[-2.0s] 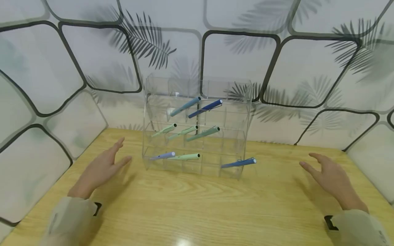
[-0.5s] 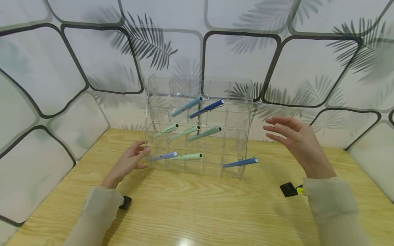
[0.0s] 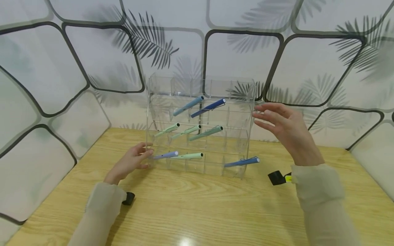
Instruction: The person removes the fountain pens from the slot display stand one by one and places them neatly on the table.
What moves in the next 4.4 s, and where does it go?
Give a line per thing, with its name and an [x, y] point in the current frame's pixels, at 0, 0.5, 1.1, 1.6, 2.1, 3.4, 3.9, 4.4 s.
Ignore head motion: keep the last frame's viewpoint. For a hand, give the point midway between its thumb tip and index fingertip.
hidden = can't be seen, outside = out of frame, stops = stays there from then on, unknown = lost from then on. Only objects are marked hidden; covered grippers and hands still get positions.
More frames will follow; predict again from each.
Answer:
dark blue fountain pen: [209, 107] [209, 107] [209, 107] [209, 107] [209, 107] [222, 101] [231, 101] [245, 103]
right hand: [261, 109] [241, 101] [232, 100] [224, 99] [218, 102] [235, 94] [246, 94] [262, 93]

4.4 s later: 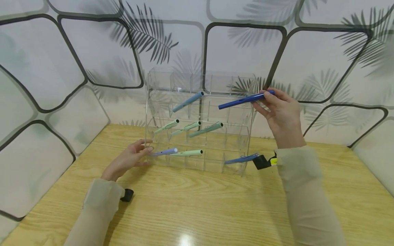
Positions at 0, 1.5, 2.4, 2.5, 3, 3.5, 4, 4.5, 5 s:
dark blue fountain pen: [246, 100] [283, 126] [280, 146] [280, 147] [274, 159] [271, 165] [272, 165] stops
right hand: [264, 89] [295, 114] [287, 133] [286, 133] [274, 141] [269, 148] [269, 150] [273, 144] [276, 119]

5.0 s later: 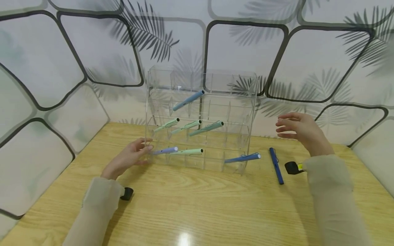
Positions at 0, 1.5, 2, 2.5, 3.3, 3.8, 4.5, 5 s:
light blue fountain pen: [188, 100] [188, 100] [188, 100] [188, 100] [189, 101] [191, 100] [212, 85] [226, 84]
right hand: [277, 119] [235, 91] [220, 91] [209, 92] [198, 94] [201, 90] [227, 78] [242, 78]

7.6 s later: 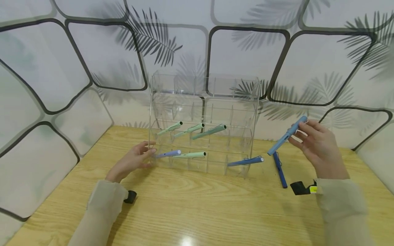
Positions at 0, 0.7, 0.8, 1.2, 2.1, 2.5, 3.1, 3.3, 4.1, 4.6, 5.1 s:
light blue fountain pen: [288, 135] [295, 146] [294, 147] [291, 155] [288, 166] [285, 168] [281, 166] stops
right hand: [299, 123] [301, 132] [299, 133] [292, 139] [287, 153] [285, 156] [286, 155] [287, 151] [285, 130] [277, 126] [260, 122]

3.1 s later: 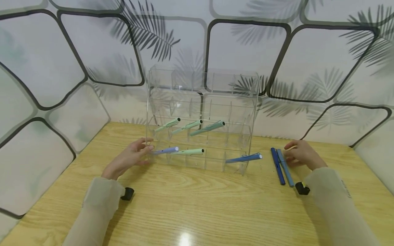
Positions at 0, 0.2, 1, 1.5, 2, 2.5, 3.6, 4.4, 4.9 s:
teal green fountain pen: [207, 128] [207, 128] [207, 128] [207, 128] [207, 128] [207, 128] [208, 129] [215, 123] [229, 118]
right hand: [284, 152] [286, 149] [284, 128] [276, 123] [259, 119] [246, 116] [214, 125] [224, 119] [240, 114]

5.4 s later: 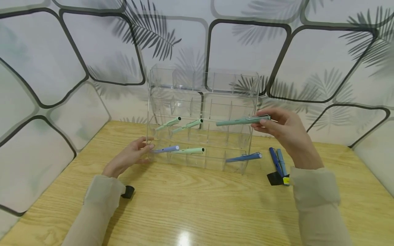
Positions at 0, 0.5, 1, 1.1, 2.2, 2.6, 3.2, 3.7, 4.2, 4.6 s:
teal green fountain pen: [243, 121] [254, 127] [271, 128] [273, 128] [303, 145] [300, 155] [295, 164] [292, 166] stops
right hand: [256, 117] [270, 123] [289, 123] [292, 122] [312, 128] [302, 136] [294, 144] [288, 152] [289, 150] [287, 137]

